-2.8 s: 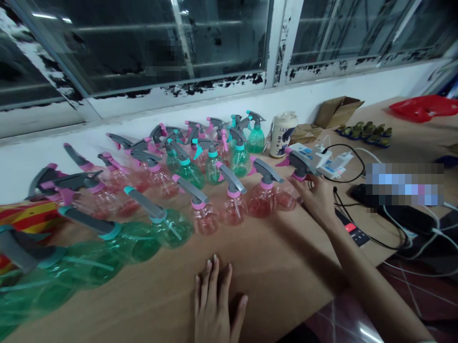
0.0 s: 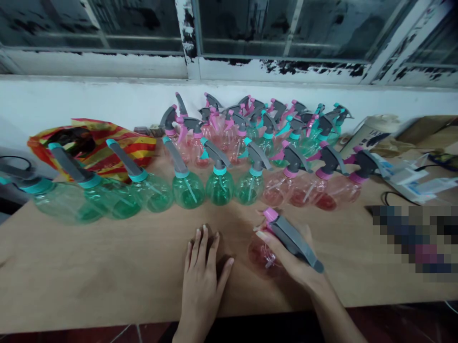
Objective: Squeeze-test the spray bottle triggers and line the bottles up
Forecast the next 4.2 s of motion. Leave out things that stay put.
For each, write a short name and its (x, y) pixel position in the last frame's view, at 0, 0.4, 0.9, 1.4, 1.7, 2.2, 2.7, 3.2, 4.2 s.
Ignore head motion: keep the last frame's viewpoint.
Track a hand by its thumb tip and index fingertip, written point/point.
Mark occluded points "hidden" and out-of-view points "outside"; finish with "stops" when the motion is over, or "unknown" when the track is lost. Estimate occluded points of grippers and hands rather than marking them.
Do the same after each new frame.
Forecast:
left hand: (227, 257)/(218, 234) (227, 257)/(219, 233) (232, 255)/(224, 232) (235, 253)/(227, 231) stops
right hand: (258, 233)/(258, 230) (260, 238)/(253, 218) (261, 238)/(252, 215) (264, 236)/(252, 217) (259, 235)/(257, 233) (263, 242)/(257, 215) (261, 242)/(254, 214) (261, 241)/(255, 225) (261, 247)/(256, 218)

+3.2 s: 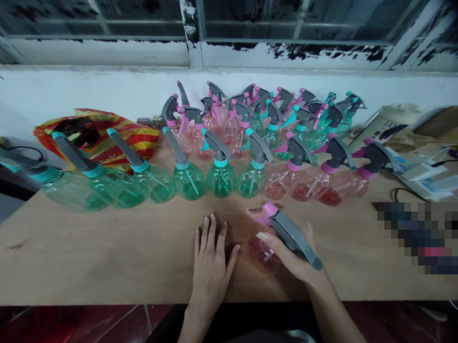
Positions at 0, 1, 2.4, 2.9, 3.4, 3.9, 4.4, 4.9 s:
right hand: (258, 233)/(253, 217) (258, 239)/(254, 210) (260, 237)/(254, 211) (260, 236)/(254, 209) (256, 230)/(256, 219) (257, 237)/(255, 211) (259, 235)/(252, 207) (259, 233)/(251, 212)

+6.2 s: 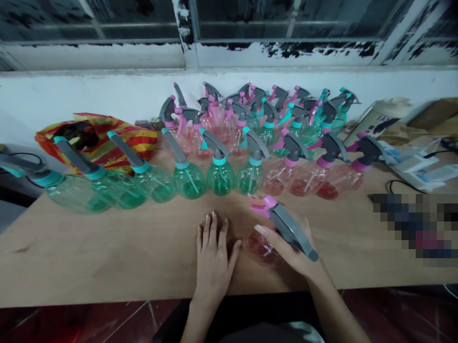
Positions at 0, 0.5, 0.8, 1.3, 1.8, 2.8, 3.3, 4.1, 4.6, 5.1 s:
pink spray bottle with grey head: (273, 234) (273, 236) (271, 236) (279, 240) (364, 228) (391, 170) stops
green spray bottle with grey head: (64, 189) (64, 189) (64, 189) (64, 189) (64, 189) (64, 189) (64, 189) (64, 189) (48, 216) (140, 251)
left hand: (235, 240)/(227, 220) (235, 240)/(227, 220) (235, 240)/(227, 220) (235, 239)/(226, 219) (260, 249)/(262, 223) (300, 258)/(304, 236) (208, 244)/(206, 221) (78, 208)/(49, 198) (67, 222)/(47, 211) (152, 268)/(136, 239)
right hand: (258, 229)/(253, 209) (256, 227)/(251, 218) (251, 256)/(262, 198) (267, 249)/(271, 230) (347, 233)/(340, 226) (384, 165)/(381, 168) (387, 186)/(404, 178) (190, 292)/(190, 288) (174, 288)/(179, 281) (197, 279)/(201, 245)

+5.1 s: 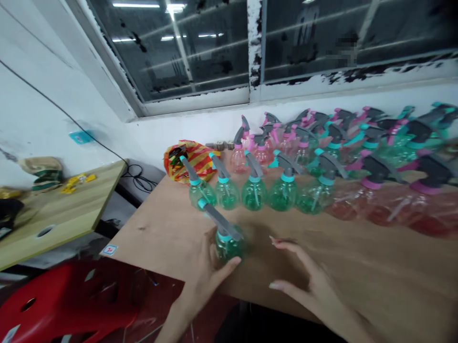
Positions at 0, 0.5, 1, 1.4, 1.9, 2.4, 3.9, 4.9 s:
green spray bottle with grey head: (227, 239) (364, 259) (406, 257) (399, 253) (400, 252) (398, 253) stops
left hand: (234, 256)/(221, 229) (370, 299)/(338, 243) (324, 271)/(315, 235) (317, 266)/(311, 236) stops
right hand: (275, 278)/(276, 247) (348, 254)/(347, 212) (379, 237)/(362, 217) (374, 239)/(359, 220) (369, 236)/(362, 233) (369, 240)/(359, 225) stops

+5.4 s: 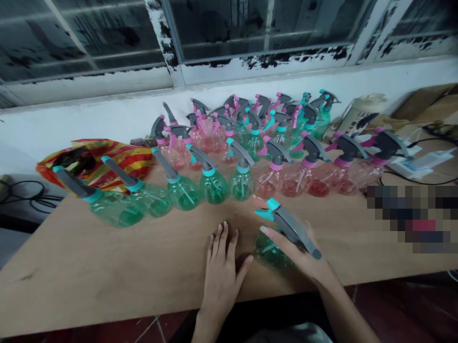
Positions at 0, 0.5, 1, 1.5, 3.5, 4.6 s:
green spray bottle with grey head: (278, 239) (279, 239) (280, 238) (279, 237) (239, 256) (49, 246)
green spray bottle with grey head: (107, 204) (107, 204) (107, 204) (107, 204) (107, 204) (107, 217)
left hand: (246, 255)/(238, 230) (246, 255)/(238, 230) (245, 254)/(238, 229) (246, 254)/(238, 230) (255, 279)/(233, 238) (74, 252)/(58, 238)
right hand: (264, 230)/(256, 212) (264, 229)/(255, 215) (265, 229)/(258, 210) (265, 227)/(260, 211) (227, 262)/(223, 225) (87, 216)/(104, 196)

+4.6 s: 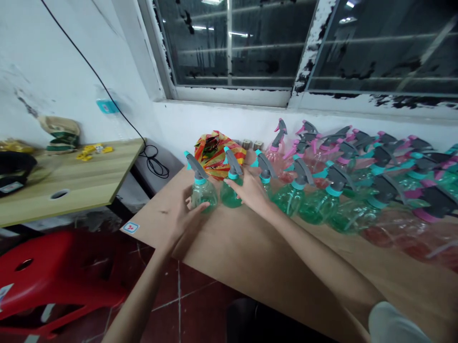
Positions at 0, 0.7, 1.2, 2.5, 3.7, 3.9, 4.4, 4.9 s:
green spray bottle with grey head: (203, 190) (204, 183) (207, 175) stops
green spray bottle with grey head: (232, 186) (247, 221) (316, 258) (453, 293) (443, 287) (447, 287) (433, 286) (435, 282)
left hand: (208, 201)/(197, 187) (207, 197)/(190, 177) (281, 263)/(270, 233) (339, 267)/(336, 241) (337, 269)/(332, 243) stops
right hand: (227, 179)/(234, 169) (240, 219)/(250, 213) (317, 262)/(327, 257) (429, 266)/(421, 246) (421, 267)/(411, 236) (427, 266)/(418, 234) (418, 259)/(408, 260) (414, 263)/(408, 234)

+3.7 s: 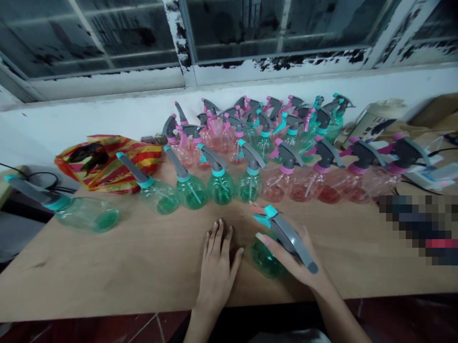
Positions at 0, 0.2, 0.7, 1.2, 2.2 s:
right hand: (261, 237)/(254, 212) (261, 236)/(253, 211) (259, 230)/(255, 233) (256, 235)/(251, 211) (255, 229)/(255, 230)

